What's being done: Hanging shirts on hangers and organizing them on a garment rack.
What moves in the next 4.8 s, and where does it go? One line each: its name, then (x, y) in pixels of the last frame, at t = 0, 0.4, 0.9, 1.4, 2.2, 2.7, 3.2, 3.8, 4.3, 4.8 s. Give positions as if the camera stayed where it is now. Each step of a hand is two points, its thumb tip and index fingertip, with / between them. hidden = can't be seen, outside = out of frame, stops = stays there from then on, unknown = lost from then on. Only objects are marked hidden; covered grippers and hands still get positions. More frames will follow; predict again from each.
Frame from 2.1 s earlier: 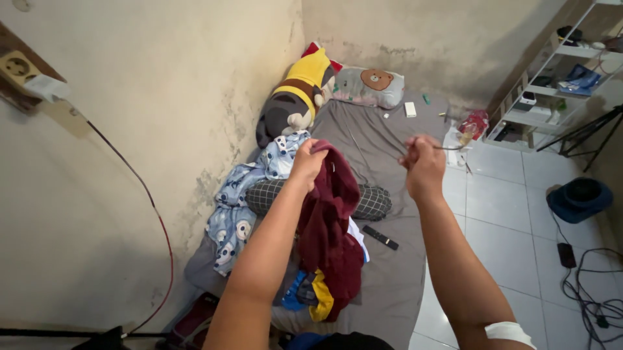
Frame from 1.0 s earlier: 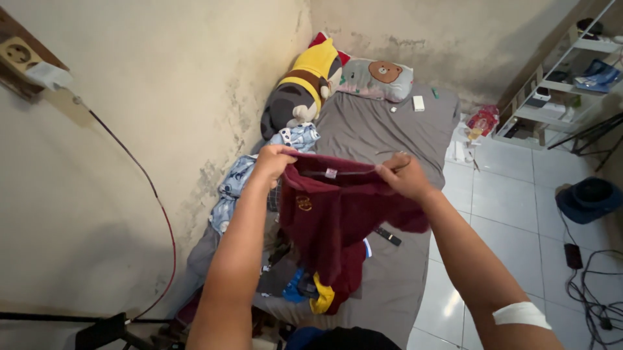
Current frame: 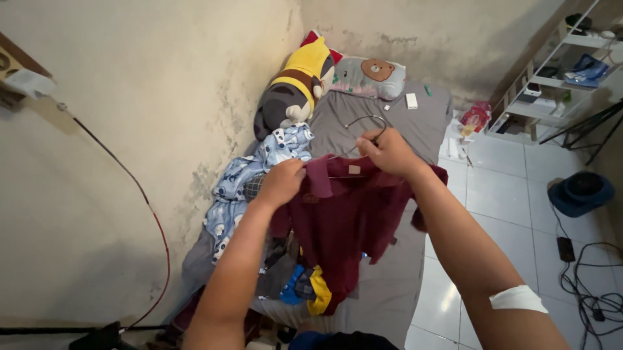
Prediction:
maroon polo shirt: (349, 212) (344, 207) (341, 204) (321, 192) (308, 189) (294, 190) (249, 211) (156, 306) outside outside
silver wire hanger: (358, 160) (360, 158) (346, 159) (324, 149) (301, 140) (280, 130) (210, 151) (54, 324) outside hidden
left hand: (304, 171)/(304, 168) (312, 166)/(311, 164) (296, 169)/(301, 165) (269, 162)/(270, 153) (223, 159)/(220, 162) (198, 168)/(192, 176) (108, 228)/(118, 231) outside outside unknown
right hand: (360, 142)/(365, 151) (357, 150)/(357, 152) (382, 140)/(385, 137) (375, 147)/(367, 134) (359, 146)/(362, 142) (342, 138)/(342, 140) (290, 169)/(275, 174) (129, 318)/(89, 336) outside unknown

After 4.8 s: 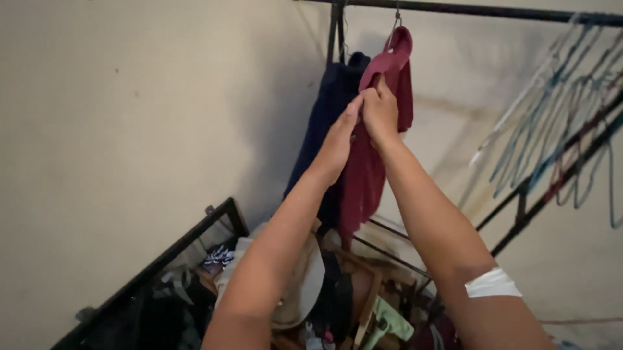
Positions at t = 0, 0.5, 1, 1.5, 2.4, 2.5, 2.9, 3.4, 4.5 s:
maroon polo shirt: (370, 156) (361, 134) (357, 132) (357, 140) (345, 118) stops
silver wire hanger: (395, 34) (375, 26) (375, 27) (373, 30) (364, 32) (364, 32) (364, 32) (364, 32) hidden
left hand: (350, 106)/(364, 95) (346, 92)/(349, 89) (344, 93)/(349, 91) (344, 95)/(350, 93) (449, 40)/(457, 17) (484, 39)/(500, 20) outside outside outside
right hand: (367, 90)/(363, 76) (349, 76)/(360, 61) (349, 78)/(362, 60) (344, 73)/(362, 66) unknown

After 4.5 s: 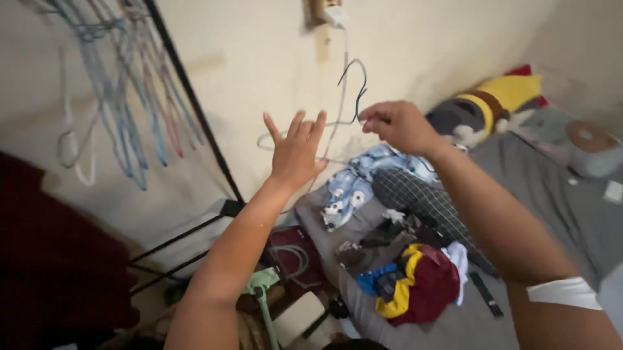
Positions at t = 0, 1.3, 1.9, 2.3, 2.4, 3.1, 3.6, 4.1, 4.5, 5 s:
maroon polo shirt: (430, 287) (430, 287) (430, 287) (430, 287) (430, 287) (457, 278) (444, 290) (436, 292) (442, 281) (504, 233)
blue wire hanger: (346, 134) (417, 227) (458, 233) (464, 238) (466, 241) (493, 275) (469, 265) (473, 293) (495, 271) (603, 218)
left hand: (326, 164)/(323, 111) (373, 227)/(369, 207) (425, 226)/(434, 207) (444, 223)/(458, 212) (449, 223)/(466, 208) (459, 262)/(453, 254) (444, 266)/(429, 269) (408, 282)/(406, 278) (430, 263)/(432, 256) (488, 202)/(487, 193)
right hand: (370, 124)/(363, 118) (455, 249)/(467, 231) (493, 247)/(513, 230) (502, 234)/(495, 239) (503, 234)/(496, 241) (495, 265)/(497, 271) (466, 270)/(468, 268) (458, 289)/(468, 288) (485, 276)/(493, 272) (592, 227)/(599, 227)

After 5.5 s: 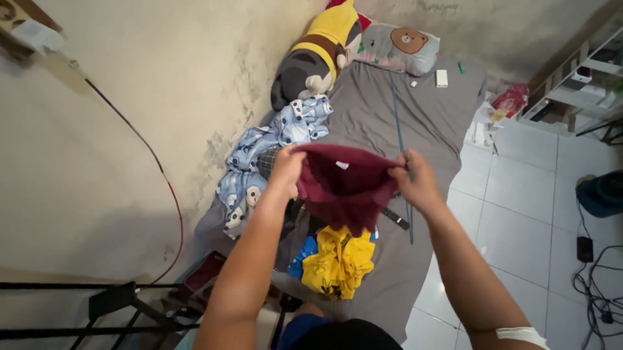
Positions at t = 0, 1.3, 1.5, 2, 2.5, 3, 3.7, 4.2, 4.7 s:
maroon polo shirt: (346, 190) (328, 194) (326, 196) (323, 204) (336, 212) (335, 209) (344, 214) (337, 209) (336, 206)
blue wire hanger: (403, 160) (424, 150) (406, 154) (354, 167) (345, 175) (339, 166) (350, 156) (345, 168) (334, 165)
left hand: (306, 151)/(309, 144) (323, 142)/(326, 136) (321, 140)/(322, 130) (296, 138)/(300, 134) (297, 160)/(296, 155) (296, 163)/(293, 162) (301, 173)/(305, 168) (299, 175)/(305, 168) (289, 166)/(291, 159)
right hand: (393, 168)/(403, 165) (408, 145)/(402, 143) (400, 144)/(396, 139) (369, 167)/(365, 172) (362, 172)/(361, 175) (346, 164)/(350, 167) (345, 160)/(345, 165) (377, 165)/(379, 164) (368, 160)/(369, 148)

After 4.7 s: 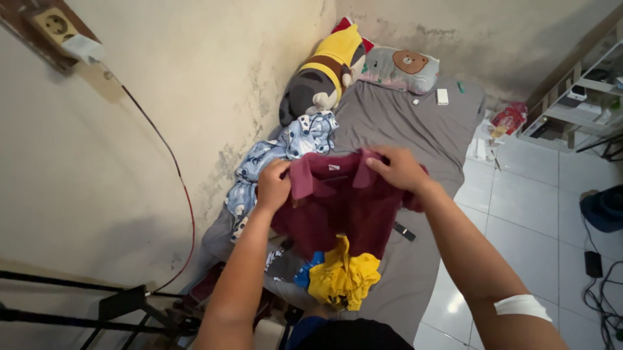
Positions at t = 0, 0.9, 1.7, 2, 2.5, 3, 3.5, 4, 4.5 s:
maroon polo shirt: (339, 204) (334, 199) (285, 217) (260, 235) (183, 296) outside outside outside outside
blue wire hanger: (336, 167) (323, 164) (264, 173) (209, 197) (113, 281) outside outside outside outside
left hand: (294, 170)/(296, 164) (264, 171)/(262, 167) (178, 222)/(173, 219) (104, 288)/(95, 285) outside outside outside unknown
right hand: (368, 160)/(369, 150) (382, 172)/(379, 162) (312, 178)/(294, 182) (264, 205)/(247, 210) (162, 303)/(132, 307) outside unknown

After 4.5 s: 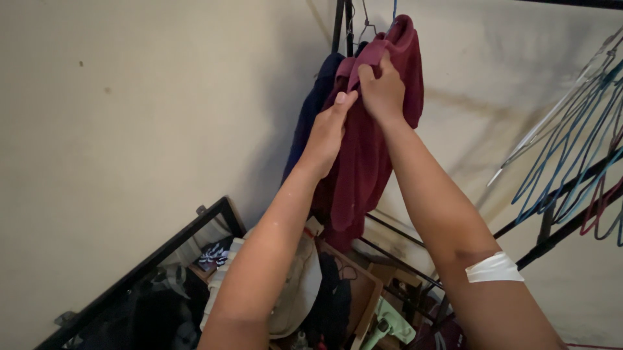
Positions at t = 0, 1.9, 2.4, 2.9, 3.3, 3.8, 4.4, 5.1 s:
blue wire hanger: (393, 21) hidden (389, 38) (389, 38) (389, 38) (389, 38) hidden hidden
left hand: (341, 96)/(356, 94) (393, 55)/(426, 46) (564, 52)/(610, 61) outside outside outside outside outside

